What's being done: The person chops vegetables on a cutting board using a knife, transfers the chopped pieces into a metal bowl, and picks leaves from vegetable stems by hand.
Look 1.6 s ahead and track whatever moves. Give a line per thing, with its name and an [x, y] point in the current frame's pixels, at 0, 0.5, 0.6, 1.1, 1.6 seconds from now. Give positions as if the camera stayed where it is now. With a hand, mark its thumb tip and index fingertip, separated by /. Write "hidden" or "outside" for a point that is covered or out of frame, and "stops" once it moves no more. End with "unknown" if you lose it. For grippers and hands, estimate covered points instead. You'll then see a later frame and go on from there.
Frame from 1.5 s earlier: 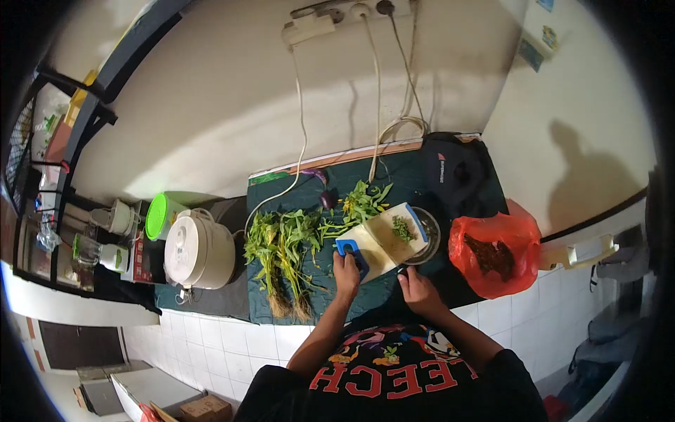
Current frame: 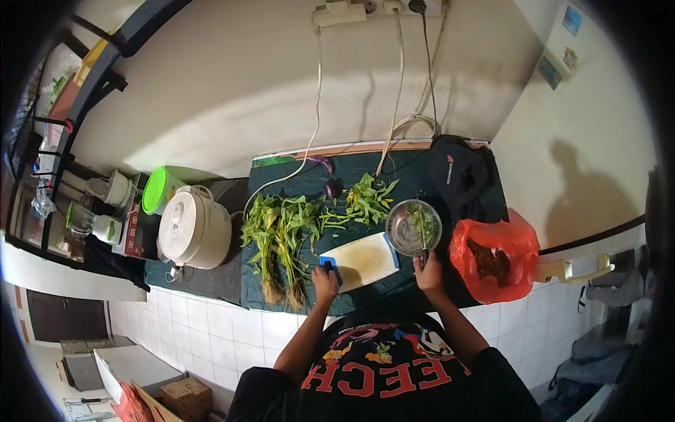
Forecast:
kitchen knife with black handle: [424, 241] [422, 253] [417, 257] [391, 253] [357, 218]
small green vegetable stem: hidden hidden [328, 211] [329, 215] [348, 242]
left hand: [330, 271]/[324, 269] [327, 222]/[328, 215] [328, 215]/[329, 210] [331, 226]/[329, 218] [350, 249]/[345, 239]
right hand: [415, 257]/[424, 255] [420, 270]/[429, 267] [418, 275]/[426, 272] [405, 275]/[411, 272] [381, 241]/[364, 236]

